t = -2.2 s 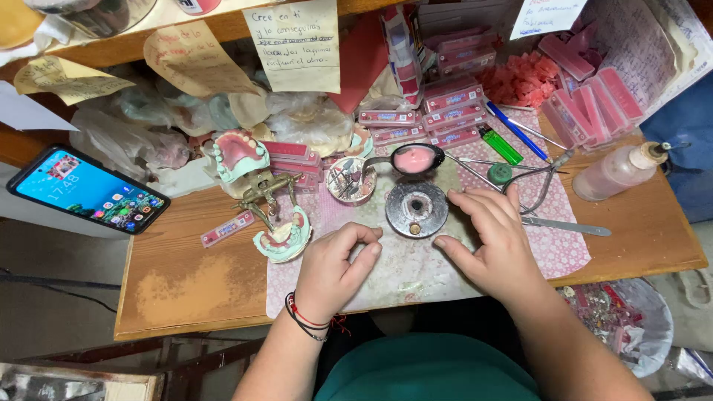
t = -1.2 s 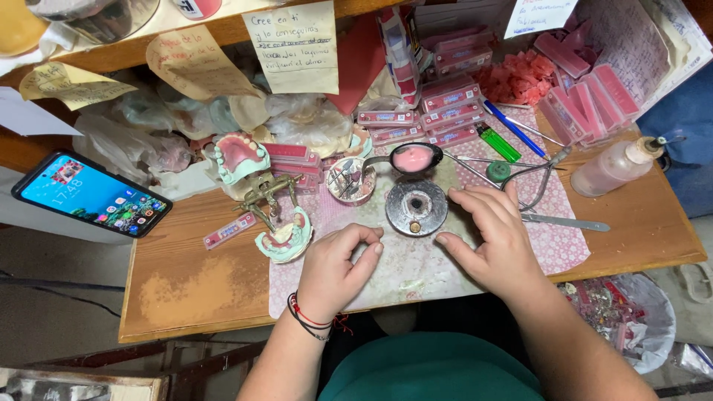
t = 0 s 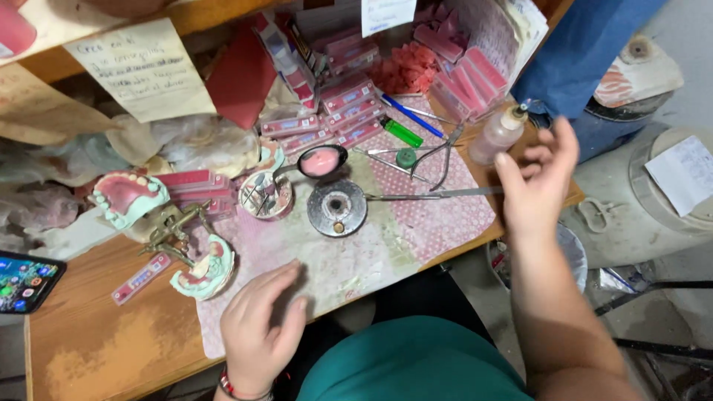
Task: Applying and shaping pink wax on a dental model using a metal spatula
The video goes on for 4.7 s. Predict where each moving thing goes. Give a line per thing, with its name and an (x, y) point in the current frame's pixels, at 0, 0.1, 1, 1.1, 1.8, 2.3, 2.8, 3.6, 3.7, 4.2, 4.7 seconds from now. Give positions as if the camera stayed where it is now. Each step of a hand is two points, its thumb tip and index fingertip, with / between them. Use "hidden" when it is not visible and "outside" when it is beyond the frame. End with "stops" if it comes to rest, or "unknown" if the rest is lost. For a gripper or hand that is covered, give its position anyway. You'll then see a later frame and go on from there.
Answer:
translucent squeeze bottle with nozzle: (499, 134) (500, 135) (386, 213) (385, 213) (410, 190) (440, 172) (524, 143) (463, 158) stops
left hand: (302, 299)/(295, 275) (306, 291)/(300, 272) (295, 291)/(298, 283) (296, 290)/(300, 283) (304, 293)/(308, 288) (298, 295)/(301, 290) (298, 296)/(304, 294) (291, 310)/(297, 308) (283, 320)/(289, 317) (262, 315)/(266, 312) (270, 309)/(271, 307)
right hand: (499, 163)/(551, 128) (485, 156)/(521, 115) (380, 231)/(400, 193) (378, 232)/(398, 194) (394, 216)/(408, 182) (422, 194)/(433, 164) (513, 162)/(533, 136) (405, 201)/(412, 201) (397, 202)/(403, 201) (421, 124)/(421, 122) (409, 84)/(408, 79)

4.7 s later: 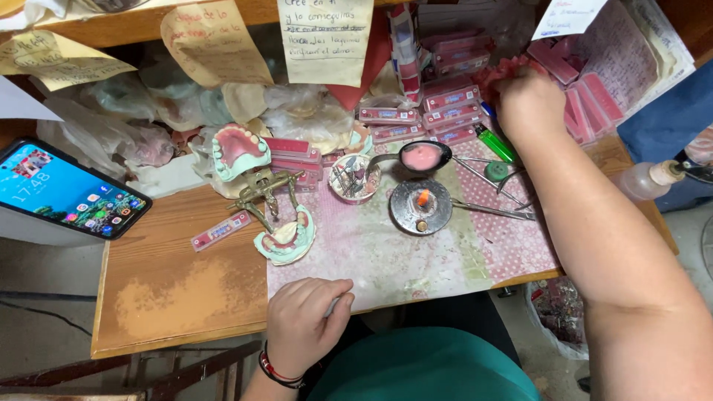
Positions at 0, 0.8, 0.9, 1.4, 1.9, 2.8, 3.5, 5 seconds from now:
small piece of pink wax: hidden hidden hidden hidden hidden (440, 140) (429, 153) hidden
left hand: (349, 292)/(349, 290) (347, 293)/(349, 291) (347, 294)/(348, 292) (347, 294)/(348, 292) (346, 293)/(348, 291) (347, 294)/(347, 293) (347, 294)/(347, 294) (322, 309)/(328, 306)
right hand: (506, 99)/(506, 93) (458, 118)/(450, 113) (502, 68)/(504, 76) (489, 97)/(510, 96) (498, 100)/(496, 91) (452, 144)/(441, 135) (434, 146)/(433, 139) (513, 157)/(521, 157)

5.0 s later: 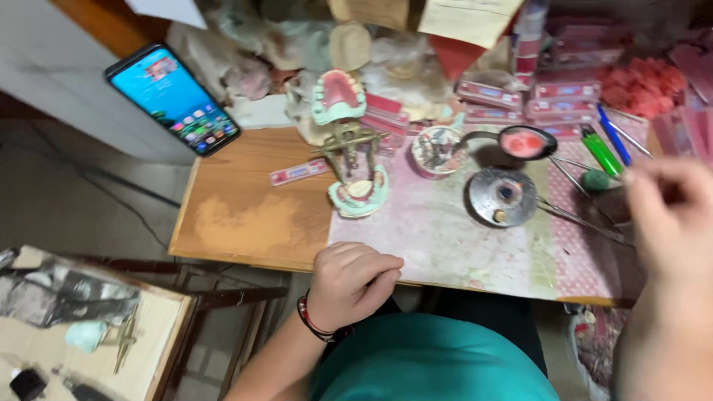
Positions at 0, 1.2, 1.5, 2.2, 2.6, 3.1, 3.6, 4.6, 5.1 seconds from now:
dental models on hinged brass articulator: (350, 145) (365, 170) (395, 202) (423, 240) (423, 240) (423, 239) (424, 239) (420, 238) (418, 237)
left hand: (392, 267)/(397, 266) (369, 154)/(348, 121) (398, 175)/(376, 127) (416, 220)/(439, 205) (410, 215)/(434, 203) (412, 213)/(432, 202) (410, 212)/(437, 195) (409, 214)/(435, 194) (407, 218)/(437, 189)
right hand: (629, 171)/(640, 173) (509, 273)/(516, 264) (412, 292)/(449, 223) (444, 292)/(460, 208) (441, 288)/(456, 208) (439, 287)/(455, 207) (435, 285)/(455, 206) (435, 281)/(455, 204) (437, 274)/(453, 204)

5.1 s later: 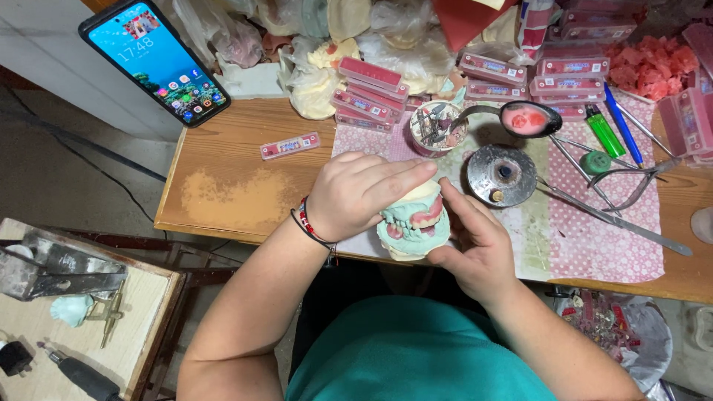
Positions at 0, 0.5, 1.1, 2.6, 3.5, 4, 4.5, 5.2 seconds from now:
dental models on hinged brass articulator: (412, 216) (410, 217) (392, 193) (389, 178) (380, 171) (381, 170) (383, 165) (381, 157)
left hand: (401, 194)/(434, 164) (399, 197)/(428, 168) (395, 191)/(392, 144) (378, 154)/(371, 110) (375, 162)/(349, 103) (377, 153)/(348, 115) (377, 137)/(351, 105) (383, 147)/(354, 99)
right hand: (431, 254)/(449, 183) (424, 256)/(447, 187) (404, 236)/(427, 181) (424, 227)/(434, 185) (417, 226)/(434, 179) (418, 228)/(435, 181) (424, 234)/(444, 193) (580, 207)/(584, 205)

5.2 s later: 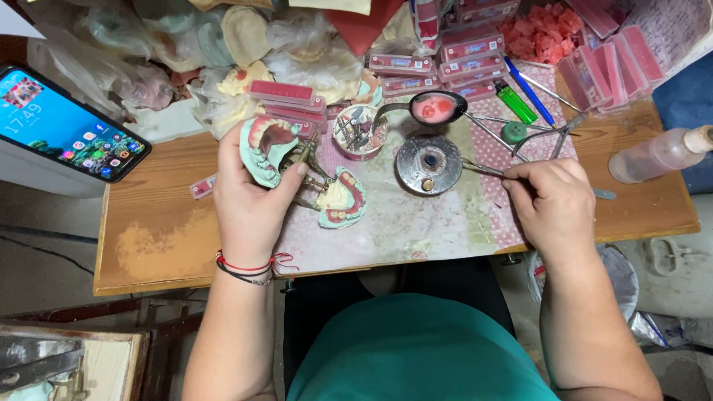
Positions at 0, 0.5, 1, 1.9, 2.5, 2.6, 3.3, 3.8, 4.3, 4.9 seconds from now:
dental models on hinged brass articulator: (305, 174) (307, 178) (307, 176) (300, 180) (310, 176) (310, 177) (304, 180) (308, 180) (309, 181) (313, 198)
metal wax spatula: (501, 173) (500, 185) (474, 186) (486, 182) (500, 188) (494, 176) (467, 222) (455, 224) (478, 164) (488, 172)
round metal alcohol burner: (429, 165) (429, 165) (430, 155) (427, 146) stops
left hand: (302, 165)/(259, 125) (301, 165)/(264, 128) (306, 176)/(254, 124) (320, 242)/(311, 218) (351, 224)/(344, 208) (353, 226)/(346, 208) (302, 202)/(221, 115) (306, 182)/(253, 116) (306, 175)/(255, 116) (317, 186)/(289, 145)
right hand: (508, 178)/(510, 175) (504, 190)/(501, 169) (435, 189)/(480, 166) (477, 171)/(471, 162) (479, 205)/(486, 166) (472, 256)/(495, 153) (447, 228)/(445, 233) (438, 247)/(437, 241) (485, 180)/(479, 169) (495, 171)/(508, 170)

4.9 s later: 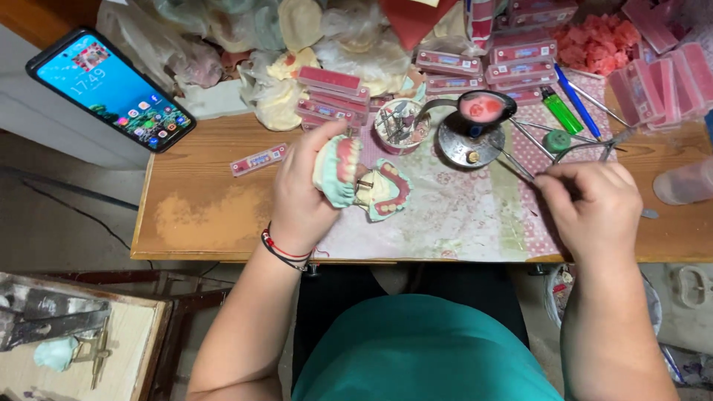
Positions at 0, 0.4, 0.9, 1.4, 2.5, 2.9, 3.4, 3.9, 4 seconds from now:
dental models on hinged brass articulator: (359, 180) (374, 186) (366, 182) (359, 177) (364, 176) stops
metal wax spatula: (529, 175) (528, 175) (579, 197) (554, 154) (545, 153) (546, 155) (479, 178) (469, 171) (470, 173)
left hand: (364, 169)/(342, 126) (383, 185)/(372, 139) (375, 173)/(357, 131) (368, 166)/(337, 106) (358, 146)/(328, 117) (357, 149)/(328, 120) (367, 156)/(335, 124) stops
right hand: (536, 175)/(550, 175) (547, 177)/(540, 180) (559, 181)/(570, 183) (553, 139)/(527, 139) (555, 142)/(526, 134) (551, 145)/(529, 142) (437, 182)/(456, 200) (431, 180)/(452, 197) (432, 181)/(452, 198)

